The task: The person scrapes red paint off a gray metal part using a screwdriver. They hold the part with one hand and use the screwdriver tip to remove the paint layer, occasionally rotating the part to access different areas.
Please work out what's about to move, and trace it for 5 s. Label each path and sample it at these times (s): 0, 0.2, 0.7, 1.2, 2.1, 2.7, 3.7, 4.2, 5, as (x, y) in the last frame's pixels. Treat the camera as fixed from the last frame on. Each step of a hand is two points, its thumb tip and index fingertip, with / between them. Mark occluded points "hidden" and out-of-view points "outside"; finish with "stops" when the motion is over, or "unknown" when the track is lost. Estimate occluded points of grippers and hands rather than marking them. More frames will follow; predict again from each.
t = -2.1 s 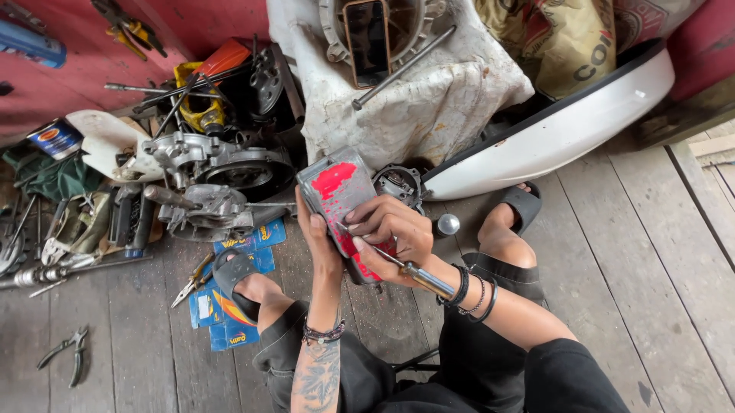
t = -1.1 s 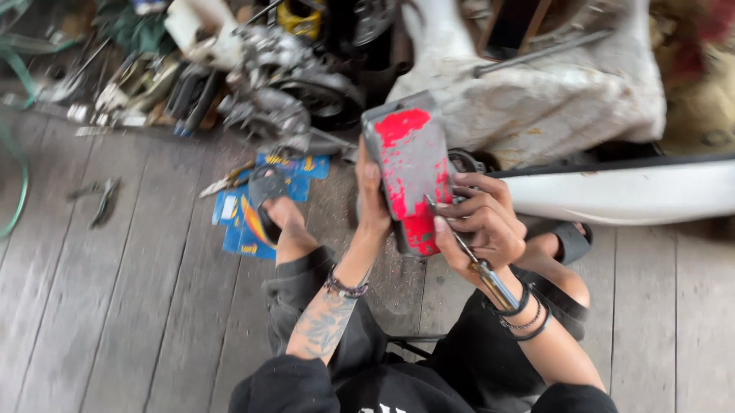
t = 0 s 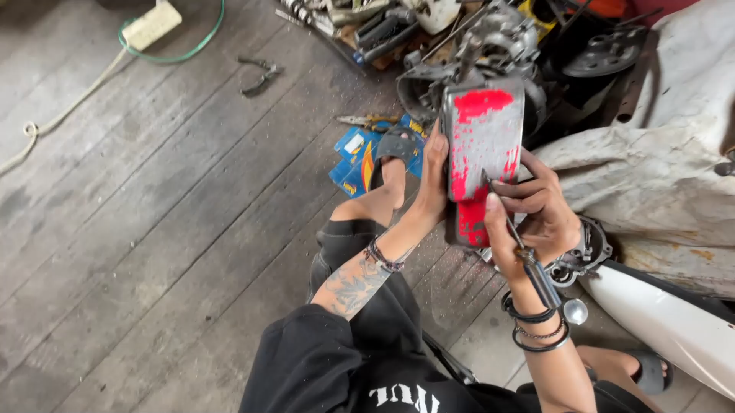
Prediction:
gray metal part with red paint: (483, 158) (476, 154) (467, 137) (519, 152) (616, 180) (600, 174) (601, 198) (615, 204) (600, 200)
screwdriver with dark handle: (525, 250) (513, 253) (512, 254) (571, 262) (644, 317) (641, 311) (702, 339) (696, 339) (651, 306)
left hand: (441, 135)/(462, 107) (431, 128)/(449, 106) (423, 138)/(436, 106) (474, 161)/(479, 108) (577, 179)/(574, 149) (559, 181)/(536, 141) (556, 195)/(571, 174) (599, 186)/(579, 151) (642, 171)/(580, 142)
right hand: (497, 191)/(507, 212) (479, 193)/(492, 212) (486, 184)/(494, 212) (534, 197)/(549, 218) (624, 249)/(635, 273) (617, 248)/(630, 268) (666, 272)/(681, 311) (644, 277)/(661, 309) (620, 252)/(618, 269)

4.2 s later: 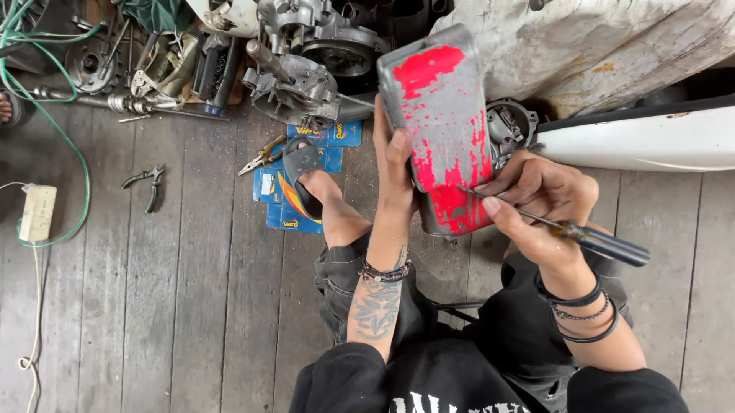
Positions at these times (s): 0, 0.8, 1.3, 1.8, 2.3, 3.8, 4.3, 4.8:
gray metal part with red paint: (440, 128) (427, 134) (423, 128) (420, 132) (357, 133) (364, 131) (365, 133) (381, 117)
screwdriver with dark handle: (559, 228) (524, 206) (515, 203) (517, 196) (455, 227) (461, 224) (467, 224) (490, 207)
left hand: (400, 135)/(386, 95) (419, 99)/(382, 87) (408, 92)/(387, 80) (411, 113)/(367, 88) (338, 151)/(312, 118) (344, 157)/(318, 122) (346, 159)/(318, 121) (359, 145)/(339, 107)
right hand: (486, 197)/(521, 215) (467, 176)/(479, 188) (461, 174)/(476, 188) (459, 167)/(475, 180) (404, 182)/(422, 196) (410, 174)/(427, 187) (409, 177)/(426, 189) (427, 168)/(451, 170)

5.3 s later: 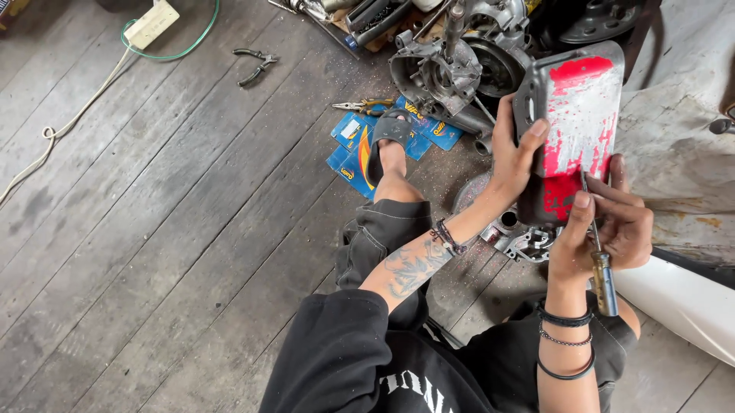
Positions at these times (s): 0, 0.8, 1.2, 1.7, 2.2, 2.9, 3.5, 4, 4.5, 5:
gray metal part with red paint: (571, 130) (568, 132) (570, 135) (572, 138) (567, 141) (565, 142) (561, 139) (557, 139) (563, 146) (568, 146)
screwdriver with dark handle: (598, 248) (607, 256) (605, 262) (609, 248) (612, 256) (604, 240) (606, 245) (600, 245) (609, 248) (620, 247)
left hand: (543, 123)/(533, 104) (531, 130)/(512, 105) (535, 137)/(523, 104) (550, 136)/(540, 111) (550, 128)/(545, 115) (550, 126)/(535, 113) (547, 125)/(534, 113) (548, 125)/(534, 110) (555, 127)/(541, 117) (558, 127)/(549, 121)
right hand: (590, 199)/(597, 208) (579, 199)/(590, 200) (584, 199)/(590, 222) (600, 183)/(594, 206) (590, 194)/(592, 215) (603, 181)/(595, 203) (582, 187)/(581, 204) (579, 186)/(578, 202) (582, 192)/(584, 210) (584, 192)/(589, 213)

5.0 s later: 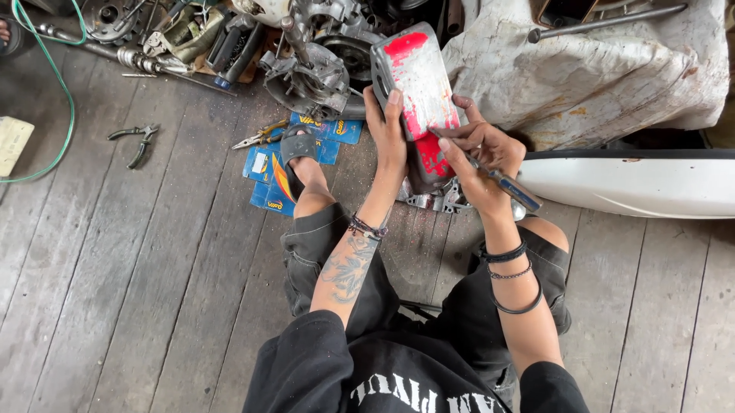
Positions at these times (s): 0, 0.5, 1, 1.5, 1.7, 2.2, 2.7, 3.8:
gray metal part with red paint: (418, 102) (420, 102) (418, 104) (421, 104) (424, 107) (424, 107) (422, 108) (431, 111)
left hand: (398, 90)/(395, 87) (401, 91)/(394, 86) (398, 92)/(398, 88) (399, 96)/(395, 91) (405, 98)/(397, 92) (403, 97)/(401, 94) (403, 96)/(403, 93) (414, 100)/(407, 89)
right hand: (438, 138)/(451, 153) (440, 136)/(451, 152) (441, 140)/(455, 156) (451, 134)/(463, 153) (452, 134)/(463, 151) (449, 136)/(458, 151) (448, 137)/(460, 153) (458, 141)/(470, 156)

